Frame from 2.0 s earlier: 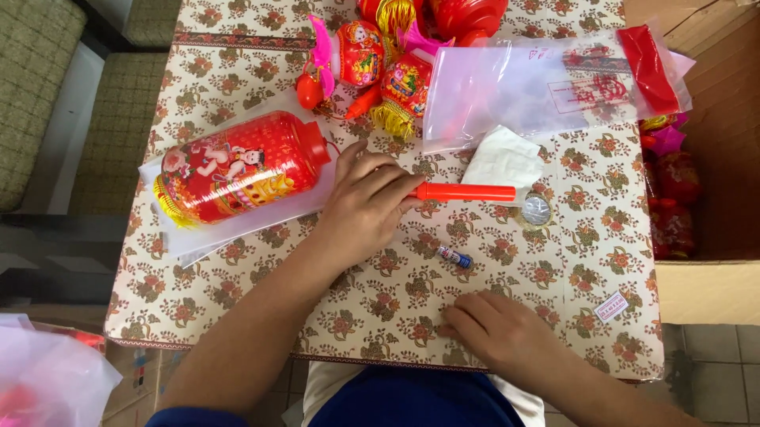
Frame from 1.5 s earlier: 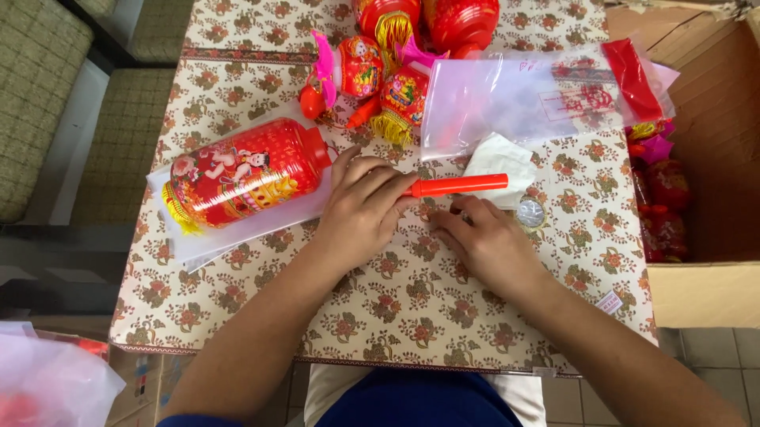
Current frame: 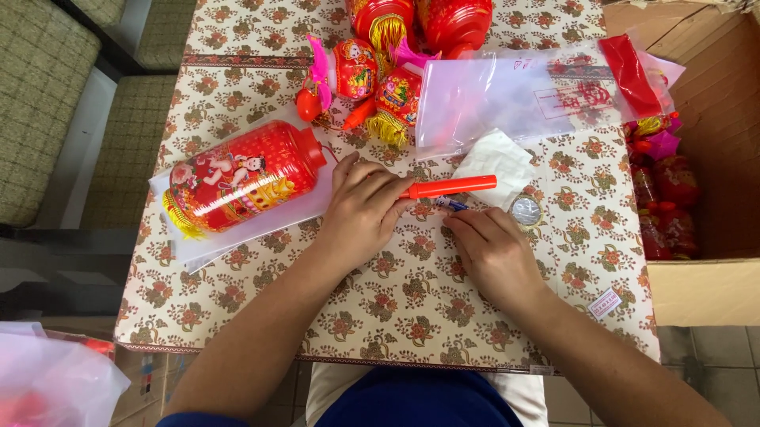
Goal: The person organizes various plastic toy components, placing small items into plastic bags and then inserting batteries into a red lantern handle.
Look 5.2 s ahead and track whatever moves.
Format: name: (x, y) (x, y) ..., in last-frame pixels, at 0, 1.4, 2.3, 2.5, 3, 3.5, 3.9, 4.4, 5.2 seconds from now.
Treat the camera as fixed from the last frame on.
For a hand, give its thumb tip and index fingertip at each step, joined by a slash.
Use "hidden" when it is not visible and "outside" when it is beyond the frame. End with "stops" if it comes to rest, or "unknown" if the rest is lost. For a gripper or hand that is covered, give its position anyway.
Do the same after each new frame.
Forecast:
large red lantern with yellow tassel: (243, 177) (251, 167) (201, 60) (213, 49) (207, 43) stops
orange-red lantern handle: (451, 186) (411, 188) (255, 79) (266, 82) stops
large red lantern with yellow tassel: (455, 23) (455, 23) (455, 23) (455, 23) outside outside outside outside outside
orange-red lantern handle: hidden hidden hidden hidden hidden hidden (419, 12) (426, 22) (440, 41)
blue AA battery: (450, 204) hidden (443, 187) stops
small red lantern with pink top: (400, 91) (400, 91) (400, 91) (400, 91) (400, 91) (400, 91) (396, 83) (418, 57) (390, 70)
left hand: (417, 200)/(414, 181) (239, 219)/(237, 131) (216, 70)/(167, 48) (219, 41)/(174, 32) (247, 92)/(201, 52) (288, 108)/(259, 66) (324, 125)/(303, 80) (403, 100)/(398, 53) (444, 89)/(448, 71)
right hand: (454, 225)/(450, 225) (437, 201)/(415, 192) (250, 116)/(239, 93) (271, 106)/(250, 77) (421, 31)/outside outside outside outside outside

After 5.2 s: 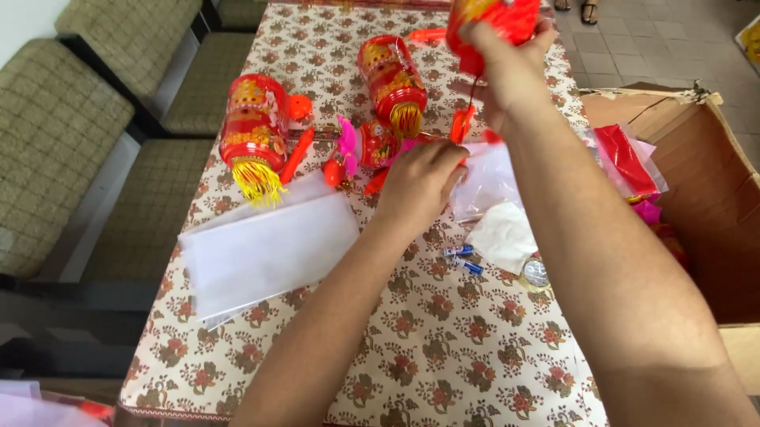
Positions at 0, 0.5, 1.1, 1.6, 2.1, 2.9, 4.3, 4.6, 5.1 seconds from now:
large red lantern with yellow tassel: (493, 26) (496, 44) (502, 74) (283, 177) (237, 265) (258, 245) stops
orange-red lantern handle: (461, 126) (468, 161) (482, 236) (427, 269) (421, 283) (490, 262) (464, 284) (475, 275) (468, 268)
left hand: (462, 164)/(466, 149) (470, 185)/(479, 165) (377, 121)/(383, 93) (298, 216)/(259, 171) (244, 275)/(164, 281) (433, 281)/(439, 238) (445, 286)/(440, 276) (448, 284)/(438, 278) (438, 272)/(431, 266)

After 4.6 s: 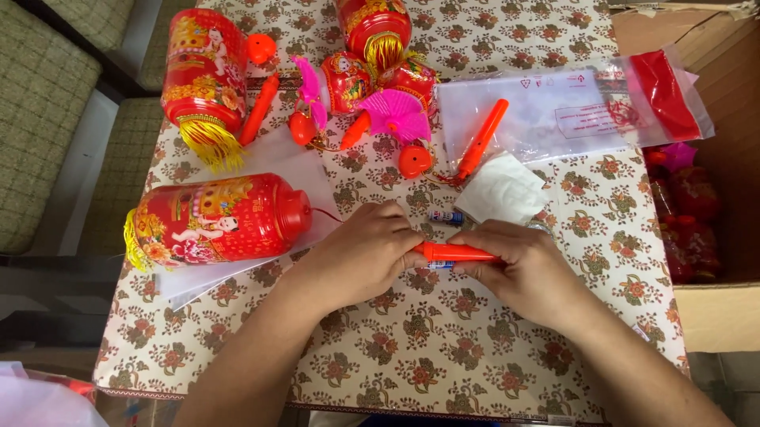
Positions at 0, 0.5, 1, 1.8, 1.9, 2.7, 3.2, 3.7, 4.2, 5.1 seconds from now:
orange-red lantern handle: (457, 253) (447, 245) (459, 240) (457, 241) (457, 239) (465, 241) (492, 224) (476, 223) (460, 237) (477, 215)
blue AA battery: (438, 264) (438, 264) (438, 264) (402, 218) (406, 225) (411, 231) (415, 232) (403, 218) (395, 210) hidden
left hand: (426, 263)/(417, 254) (413, 250)/(408, 242) (422, 251)/(418, 225) (425, 257)/(415, 221) (424, 260)/(416, 227) (422, 250)/(414, 239) (429, 259)/(409, 236) (422, 236)/(427, 215) (412, 233)/(414, 195) (424, 225)/(433, 198)
right hand: (455, 266)/(447, 243) (473, 243)/(458, 237) (464, 250)/(462, 230) (470, 247)/(460, 231) (472, 243)/(461, 238) (477, 246)/(466, 230) (495, 241)/(489, 219) (496, 240)/(476, 212) (472, 248)/(454, 232) (487, 234)/(470, 209)

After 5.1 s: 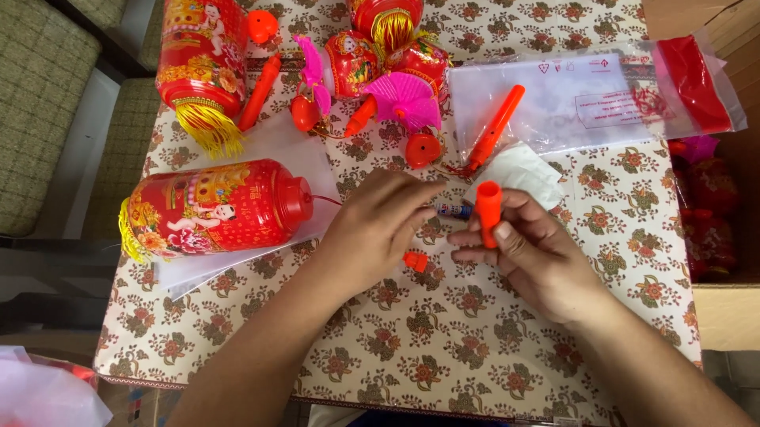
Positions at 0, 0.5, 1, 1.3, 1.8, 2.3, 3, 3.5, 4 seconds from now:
orange-red lantern handle: (488, 212) (498, 216) (462, 238) (459, 235) (471, 219) (459, 233) (462, 229) (463, 230) (476, 236)
blue AA battery: (452, 211) (451, 218) (433, 230) (445, 233) (457, 208) (437, 227) hidden hidden hidden
left hand: (431, 220)/(441, 192) (427, 227)/(448, 210) (426, 246)/(424, 207) (440, 258)/(436, 191) (413, 277)/(420, 262) (415, 241)/(425, 219) (422, 245)/(429, 220) (427, 246)/(433, 219) (428, 250)/(422, 240)
right hand: (498, 233)/(481, 205) (496, 234)/(480, 219) (465, 251)/(451, 230) (463, 252)/(451, 229) (480, 242)/(465, 217) (480, 255)/(463, 226) (490, 242)/(475, 212) (492, 242)/(480, 216) (494, 248)/(494, 227)

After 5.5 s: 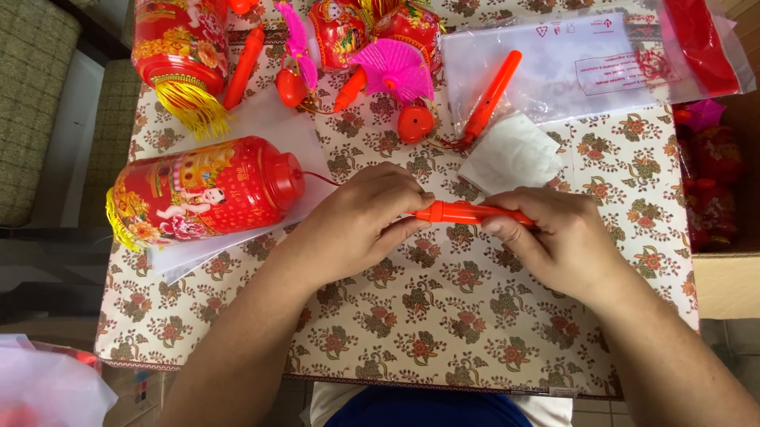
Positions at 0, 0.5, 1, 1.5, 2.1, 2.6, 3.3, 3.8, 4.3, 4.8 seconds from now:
orange-red lantern handle: (473, 215) (476, 217) (473, 222) (467, 224) (471, 224) (464, 223) (475, 224) (466, 228) (462, 233) (469, 229)
left hand: (427, 228)/(420, 213) (431, 228)/(422, 216) (429, 233)/(419, 223) (428, 238)/(420, 228) (433, 242)/(445, 208) (356, 185)/(354, 151) (296, 233)/(288, 138) (341, 221)/(318, 160) (458, 377)/(450, 374) (454, 382)/(458, 381)
right hand: (486, 228)/(483, 205) (478, 242)/(486, 202) (477, 247)/(477, 210) (481, 240)/(472, 218) (482, 242)/(476, 216) (476, 241)/(458, 220) (478, 238)/(484, 241) (473, 237)/(471, 243) (468, 245)/(457, 245) (470, 241)/(465, 240)

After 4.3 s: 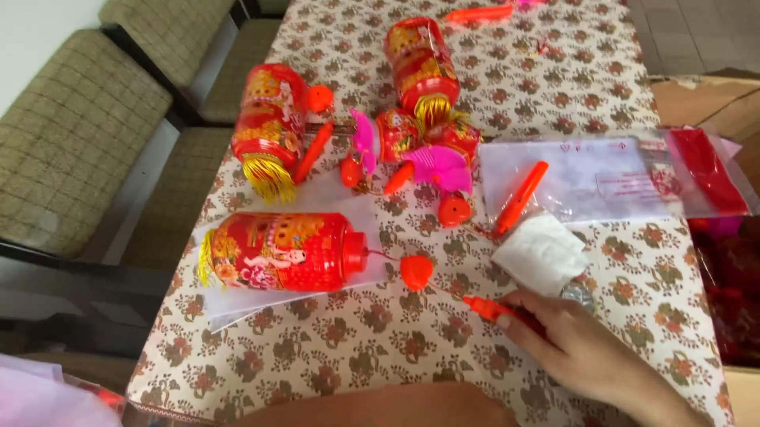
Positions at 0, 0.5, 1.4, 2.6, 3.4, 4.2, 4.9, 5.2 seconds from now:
large red lantern with yellow tassel: (283, 251) (283, 251) (347, 272) (305, 250) stops
orange-red lantern handle: (494, 311) (501, 308) (601, 291) (489, 305) (487, 309) (503, 307) (507, 303) (503, 311)
left hand: outside outside (325, 293)/(300, 261) (338, 275)/(304, 206) (467, 315)/(471, 291) (478, 312)/(472, 288) stops
right hand: (501, 323)/(489, 322) (503, 319)/(496, 318) (606, 304)/(595, 297) (503, 320)/(485, 314) (498, 322)/(478, 301) (510, 314)/(502, 300) (502, 326)/(508, 292) (501, 322)/(496, 322)

